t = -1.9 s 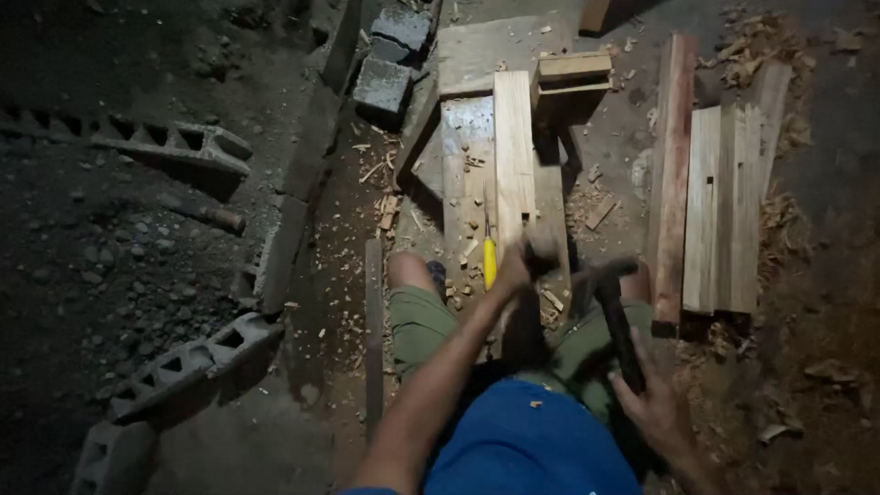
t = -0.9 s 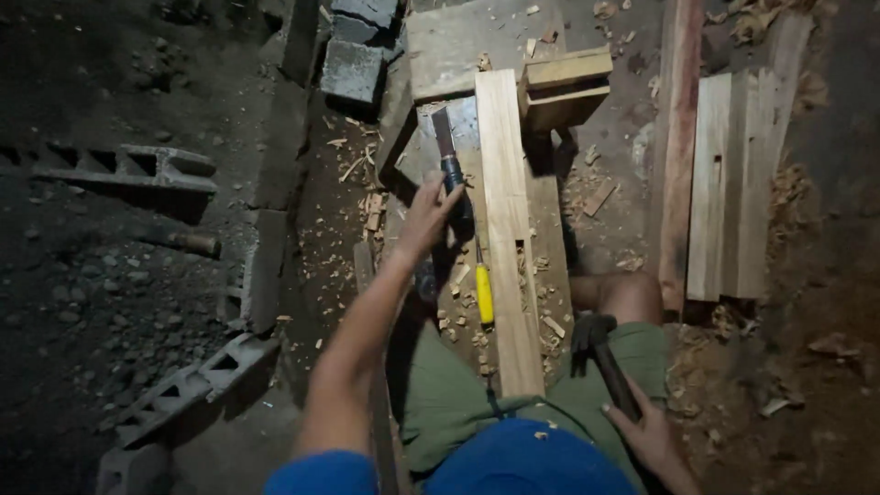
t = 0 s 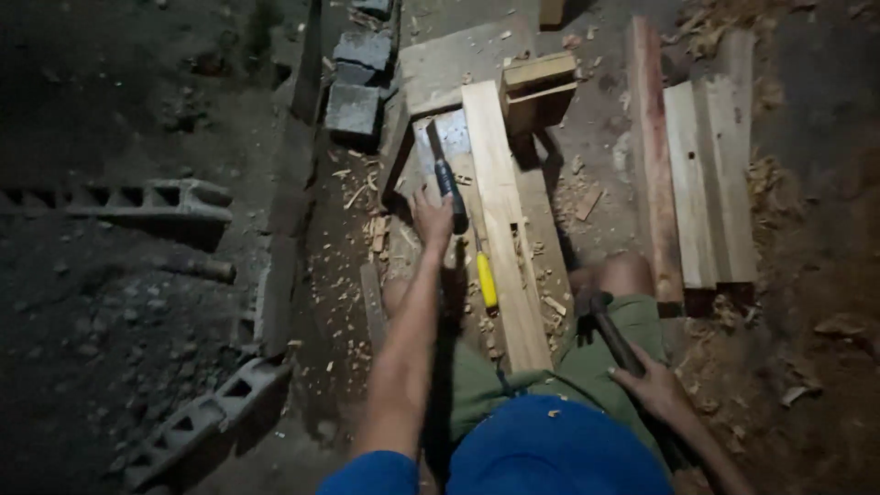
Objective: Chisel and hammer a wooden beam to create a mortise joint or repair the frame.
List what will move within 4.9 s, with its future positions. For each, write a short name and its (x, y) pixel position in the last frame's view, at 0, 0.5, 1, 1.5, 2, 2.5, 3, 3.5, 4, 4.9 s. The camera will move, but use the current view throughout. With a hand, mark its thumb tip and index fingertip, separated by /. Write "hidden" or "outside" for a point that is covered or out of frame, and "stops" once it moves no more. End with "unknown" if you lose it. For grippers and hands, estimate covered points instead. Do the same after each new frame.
claw hammer with dark handle: (619, 351) (620, 344) (622, 341) (614, 334) (638, 301) (693, 335) (646, 397) (639, 403) (645, 418) (605, 373)
yellow-handled chisel: (484, 264) (484, 264) (488, 272) (485, 284) (501, 295) (575, 335) (571, 339) (563, 345) (557, 325) (552, 322)
left hand: (449, 194)/(425, 186) (477, 273)/(482, 268) (473, 301)/(493, 291) (478, 305)/(492, 291) (518, 296)/(530, 282) (588, 343)/(599, 329) (567, 364)/(576, 349) (564, 368)/(571, 360) (561, 362)/(570, 346) (553, 345)/(566, 335)
right hand: (609, 365)/(625, 336) (610, 361)/(623, 329) (612, 359)/(627, 328) (606, 353)/(620, 323) (602, 329)/(605, 297) (680, 388)/(690, 367) (649, 448)/(662, 426) (642, 446)/(651, 421) (650, 455)/(656, 434) (629, 383)/(626, 356)

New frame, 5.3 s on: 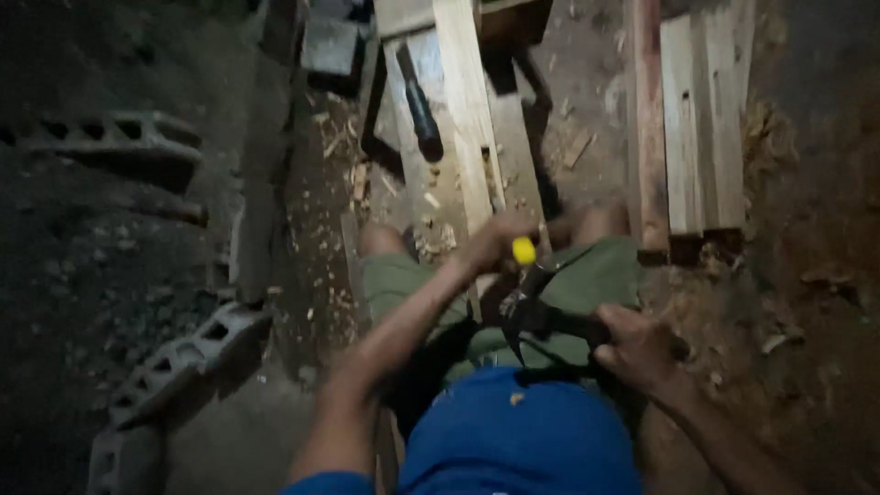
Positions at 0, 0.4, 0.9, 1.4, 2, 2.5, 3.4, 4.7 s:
claw hammer with dark handle: (577, 327) (576, 316) (567, 305) (566, 303) (573, 342) (555, 290) (617, 317) (572, 330)
yellow-handled chisel: (513, 234) (512, 253) (507, 249) (504, 242) (505, 245) (503, 230) (517, 263) (520, 255)
left hand: (529, 262)/(533, 244) (520, 286)/(535, 275) (517, 272)/(532, 260) (519, 270)/(526, 260) (517, 269)/(526, 259) (513, 258)/(525, 245) (530, 301)/(541, 290) (520, 289)/(542, 278)
right hand: (595, 344)/(606, 321) (602, 314)/(599, 295) (592, 311)/(593, 293) (589, 314)/(591, 287) (582, 306)/(592, 298) (576, 303)/(581, 283) (612, 342)/(622, 330) (587, 355)/(596, 325)

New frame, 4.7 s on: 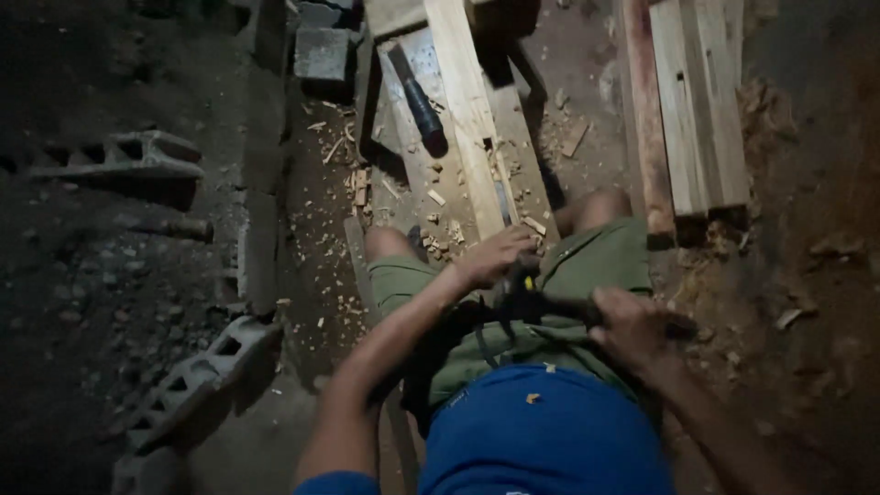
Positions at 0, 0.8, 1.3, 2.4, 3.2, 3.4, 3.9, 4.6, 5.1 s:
claw hammer with dark handle: (575, 311) (562, 303) (577, 329) (595, 309) (590, 338) (566, 297) (564, 285) (580, 333) (556, 294)
yellow-handled chisel: (516, 241) (511, 235) (508, 239) (510, 224) (512, 243) (510, 239) (502, 227) (512, 248) (500, 237)
left hand: (519, 274)/(539, 260) (519, 260)/(533, 247) (513, 263)/(531, 250) (522, 241)/(538, 230) (525, 273)/(540, 262) (520, 261)/(540, 250) (514, 259)/(525, 249) (528, 285)/(540, 270) (518, 264)/(527, 251)
right hand: (592, 334)/(598, 304) (584, 321)/(588, 295) (591, 321)/(597, 297) (616, 330)/(619, 313) (611, 348)/(616, 314) (586, 317)/(589, 283) (581, 313)/(588, 280) (593, 345)/(600, 312) (570, 307)/(581, 280)

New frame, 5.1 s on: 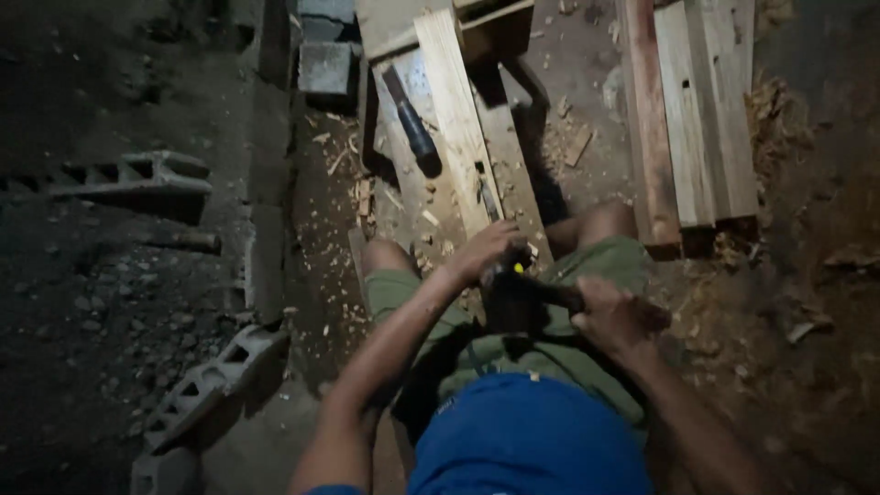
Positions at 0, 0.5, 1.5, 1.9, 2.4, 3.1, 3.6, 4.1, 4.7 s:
claw hammer with dark handle: (558, 296) (563, 284) (591, 299) (619, 294) (579, 125) (556, 54) (544, 54) (546, 68) (561, 55)
yellow-handled chisel: (502, 238) (499, 229) (424, 174) (434, 144) (453, 123) (457, 128) (462, 136) stops
left hand: (519, 265)/(529, 252) (515, 260)/(521, 244) (447, 147)/(444, 153) (429, 101)/(419, 102) (465, 97)/(453, 100) (474, 110)/(466, 117) (480, 123)/(472, 130) (482, 126)/(474, 134) (484, 136)/(475, 137)
right hand: (573, 309)/(584, 281) (592, 302)/(591, 281) (591, 326)/(598, 303) (608, 314)/(613, 284) (578, 167)/(574, 96) (517, 68)/(514, 40) (506, 83)/(501, 55) (527, 81)/(517, 67) (547, 60)/(531, 54)

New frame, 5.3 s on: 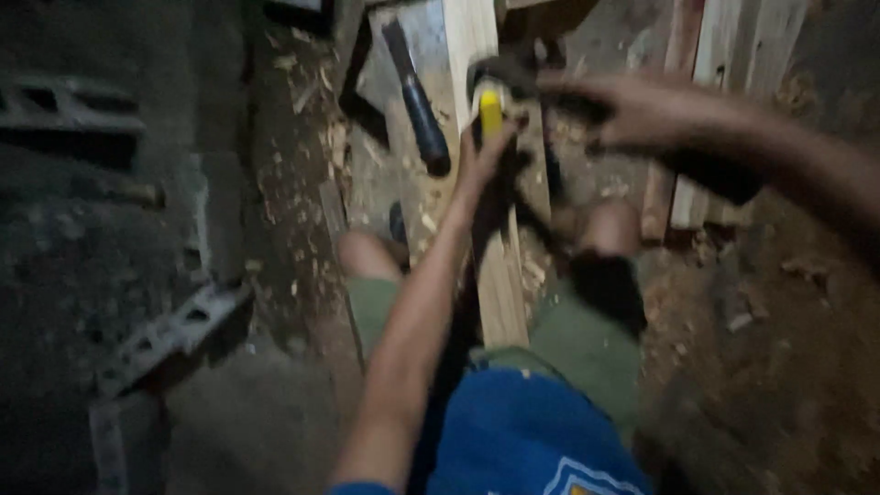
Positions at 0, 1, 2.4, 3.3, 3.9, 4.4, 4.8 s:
claw hammer with dark handle: (598, 110) (584, 157) (630, 296) (668, 147) (582, 144) (584, 148) (618, 115)
yellow-handled chisel: (492, 129) (491, 164) (495, 151) (502, 135) (494, 143) (494, 151) (499, 144)
left hand: (512, 124)/(512, 115) (514, 157)/(504, 162) (490, 118)/(504, 125) (535, 119)/(521, 134) (513, 125)/(511, 121) (524, 133)/(512, 144) (527, 133)/(515, 145)
right hand: (589, 142)/(553, 67) (588, 200)/(548, 130) (616, 326)/(632, 255) (629, 169)/(619, 100) (596, 165)/(562, 104) (600, 175)/(558, 109) (614, 135)/(589, 76)

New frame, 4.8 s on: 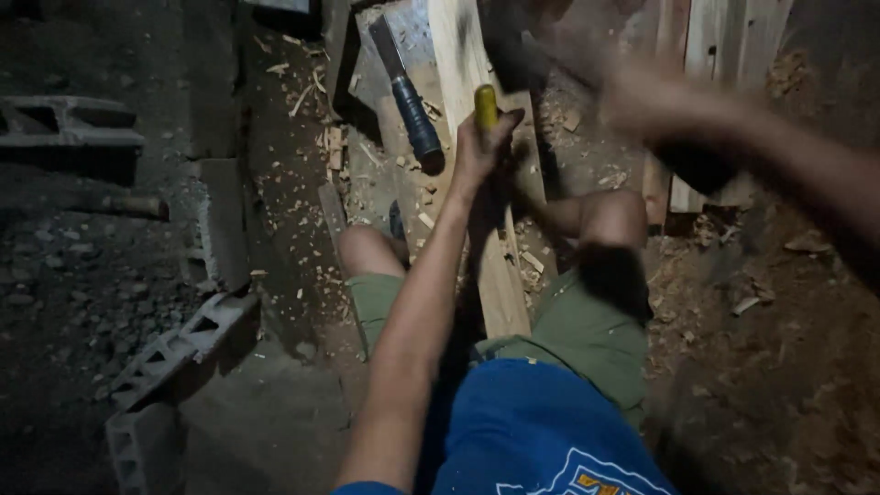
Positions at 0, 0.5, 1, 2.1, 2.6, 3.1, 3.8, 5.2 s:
claw hammer with dark handle: (605, 89) (573, 141) (636, 298) (622, 321) (750, 354) (615, 357) (635, 359) (638, 336)
yellow-handled chisel: (487, 129) (492, 138) (433, 197) (470, 230) (509, 261) (519, 288) (530, 317) (535, 236)
left hand: (514, 116)/(504, 129) (515, 135)/(506, 136) (496, 197)/(481, 192) (497, 203)/(484, 207) (540, 246)/(526, 248) (518, 237)/(525, 223) (541, 337)/(548, 331) (578, 223)/(554, 229)
right hand: (602, 110)/(573, 51) (600, 156)/(573, 106) (623, 318)/(633, 264) (604, 333)/(623, 285) (638, 390)/(661, 357) (634, 382)/(625, 366) (625, 369)/(647, 333) (628, 355)/(650, 303)

